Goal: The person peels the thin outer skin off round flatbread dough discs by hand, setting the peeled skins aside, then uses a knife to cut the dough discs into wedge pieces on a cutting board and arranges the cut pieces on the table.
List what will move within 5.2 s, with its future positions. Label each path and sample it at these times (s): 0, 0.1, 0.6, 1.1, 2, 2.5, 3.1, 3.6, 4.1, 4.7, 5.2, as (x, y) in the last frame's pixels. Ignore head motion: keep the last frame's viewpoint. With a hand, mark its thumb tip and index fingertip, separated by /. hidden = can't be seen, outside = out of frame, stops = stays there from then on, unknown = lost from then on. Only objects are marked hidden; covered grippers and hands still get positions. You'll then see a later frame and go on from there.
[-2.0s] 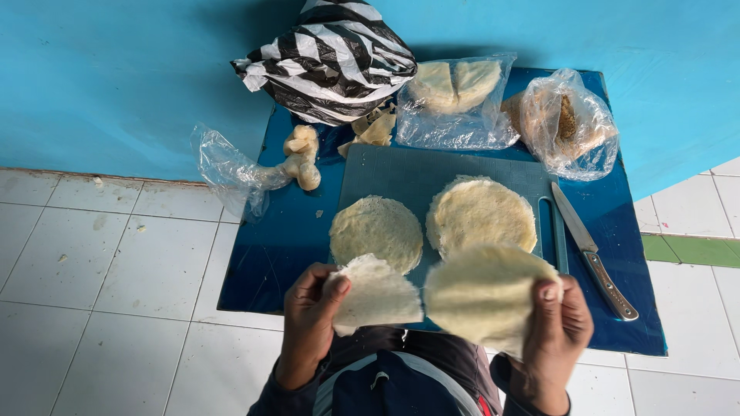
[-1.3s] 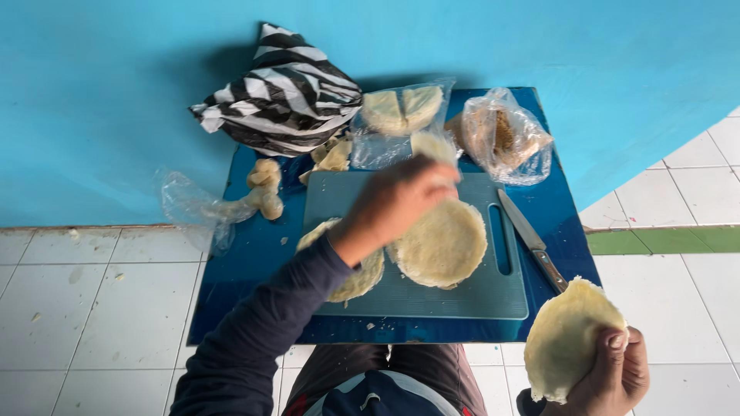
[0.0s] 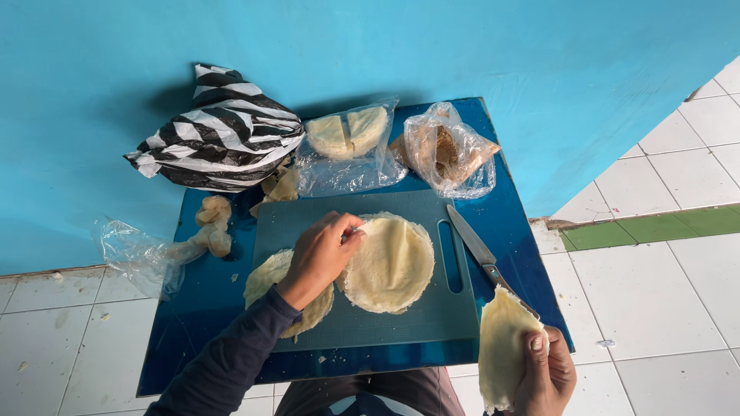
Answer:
thin round dough sheet: (508, 349) (508, 351) (427, 350) (373, 361) (295, 344) (312, 343) (312, 351) (313, 348) (310, 354) (312, 353) (308, 360)
left hand: (364, 236)/(358, 223) (359, 233)/(354, 218) (392, 325)/(398, 282) (341, 352)/(346, 342) (310, 376)/(299, 347) (302, 371)/(300, 358) (314, 377)/(303, 364) (312, 378)/(304, 369) (306, 381)/(300, 374) (311, 380)/(303, 374) (313, 393)/(299, 376)
right hand: (537, 333)/(526, 333) (538, 333)/(526, 334) (493, 322)/(481, 320) (402, 324)/(397, 318) (328, 359)/(321, 350) (333, 360)/(320, 355) (338, 365)/(330, 366) (332, 373)/(329, 374) (324, 384)/(320, 382) (331, 372)/(326, 372) (323, 383)/(322, 383)

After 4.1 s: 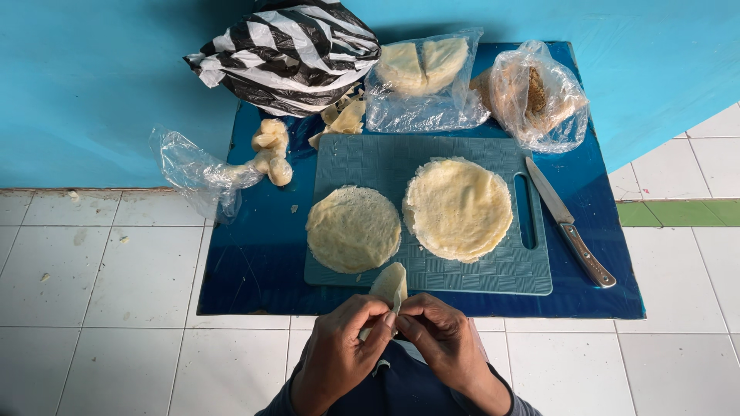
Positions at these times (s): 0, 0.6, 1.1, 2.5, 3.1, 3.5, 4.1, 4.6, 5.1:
thin round dough sheet: (391, 294) (390, 293) (385, 299) (388, 315) (396, 312) (394, 328) (452, 311) (543, 165) (453, 195)
thin round dough sheet: hidden hidden hidden (370, 313) (375, 311) (379, 320) (351, 304) (311, 303) (312, 300)
left hand: (392, 318)/(385, 312) (392, 319)/(384, 312) (395, 331)/(377, 313) (370, 309)/(351, 314) (362, 302)/(363, 279) (383, 306)/(380, 305) (307, 280)/(315, 282) (299, 285)/(308, 286) (298, 280)/(307, 279)
right hand: (403, 324)/(397, 321) (409, 313)/(401, 313) (400, 322)/(397, 323) (413, 306)/(416, 291) (432, 298)/(430, 295) (403, 318)/(402, 311) (510, 279)/(498, 272) (513, 181)/(518, 172) (444, 243)/(434, 213)

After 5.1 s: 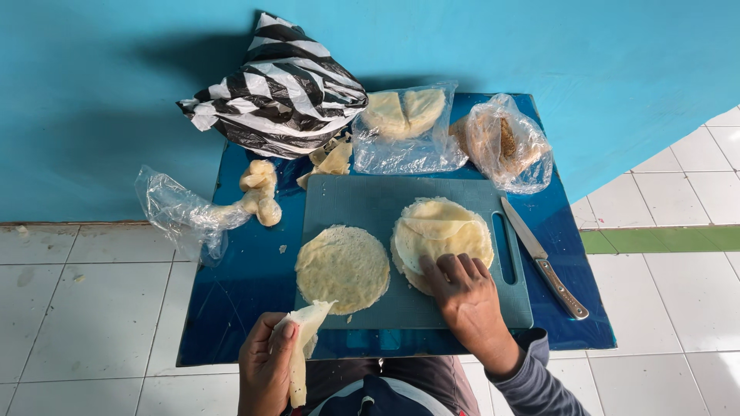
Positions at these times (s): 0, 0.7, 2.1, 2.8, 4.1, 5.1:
thin round dough sheet: (303, 344) (303, 345) (446, 262) (441, 251) stops
thin round dough sheet: (342, 269) (342, 269) (342, 269) (342, 269) (372, 291) (364, 291)
left hand: (288, 324)/(297, 323) (289, 328)/(298, 326) (452, 242)/(440, 236) (432, 201)/(422, 192) (373, 321)/(366, 304) (353, 311)/(353, 296)
right hand: (435, 283)/(425, 255) (435, 269)/(442, 236) (482, 254)/(472, 250) (477, 235)/(482, 223) (394, 300)/(383, 294) (372, 321)/(372, 295)

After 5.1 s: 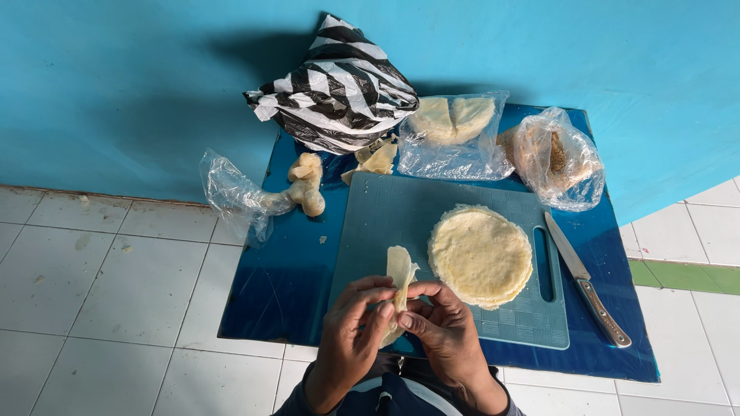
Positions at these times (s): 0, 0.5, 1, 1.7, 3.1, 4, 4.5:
thin round dough sheet: (398, 289) (396, 294) (391, 291) (388, 295) (395, 309) (398, 332) (391, 328)
thin round dough sheet: hidden hidden hidden hidden (412, 310) (413, 333) (422, 330)
left hand: (390, 305)/(392, 291) (390, 318)/(391, 295) (386, 314)/(387, 294) (390, 324)/(385, 312) (371, 311)/(365, 313) (393, 314)/(395, 306) (366, 302)/(371, 310)
right hand: (406, 318)/(408, 293) (415, 313)/(412, 295) (400, 331)/(394, 319) (411, 317)/(408, 310) (433, 308)/(428, 305) (419, 318)/(415, 312) (442, 307)/(439, 309)

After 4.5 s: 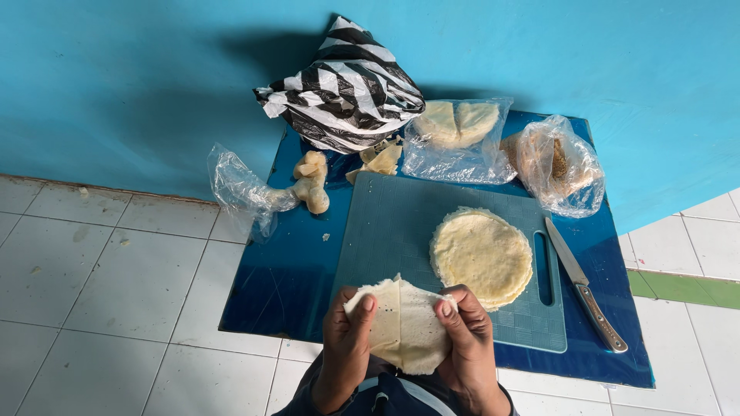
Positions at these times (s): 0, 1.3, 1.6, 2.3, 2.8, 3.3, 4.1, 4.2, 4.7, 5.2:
thin round dough sheet: (393, 325) (312, 314) (315, 317) (315, 316) (314, 315) (353, 317) (488, 250) (487, 249) stops
thin round dough sheet: (423, 328) (601, 209) (483, 238) (481, 246) (483, 254) (490, 256) hidden hidden hidden hidden
left hand: (369, 299)/(373, 307) (297, 296)/(304, 289) (300, 295)/(305, 289) (305, 297)/(309, 292) (304, 295)/(308, 288) (361, 302)/(366, 297) (492, 226)/(482, 222) (491, 221)/(480, 217) (476, 221)/(469, 211) (449, 228)/(442, 216)
right hand: (444, 306)/(440, 308) (573, 229)/(569, 220) (468, 272)/(463, 248) (476, 285)/(468, 250) (523, 303)/(517, 276) (514, 307)/(525, 278) (528, 260)/(523, 259) (526, 258)/(525, 254) (518, 257)/(530, 245) (493, 278)/(502, 254)

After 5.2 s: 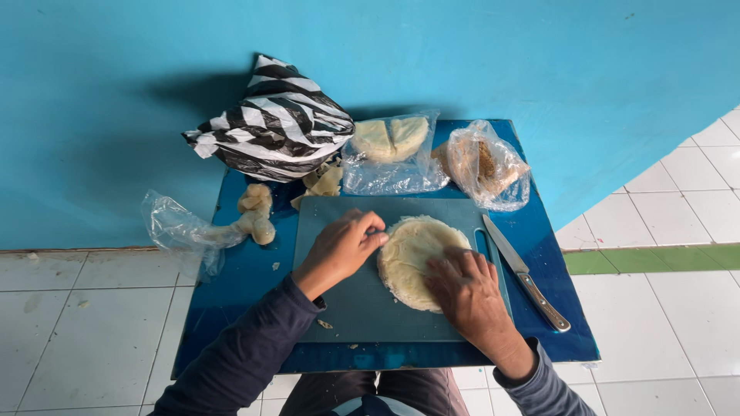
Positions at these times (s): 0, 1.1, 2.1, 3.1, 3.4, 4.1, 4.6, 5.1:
black and white striped plastic bag: (275, 126) (281, 121) (261, 134) (289, 139) stops
left hand: (385, 238)/(377, 229) (274, 157)/(256, 132) (193, 139)/(196, 127) (318, 199)/(308, 179) (356, 216)/(344, 206) (432, 247)/(418, 211) (431, 246)/(422, 218) (438, 242)/(444, 208)
right hand: (429, 279)/(434, 256) (376, 211)/(371, 192) (263, 150)/(251, 130) (363, 205)/(346, 193) (458, 235)/(456, 219) (446, 250)/(459, 232) (443, 251)/(455, 226) (448, 253)/(457, 234)

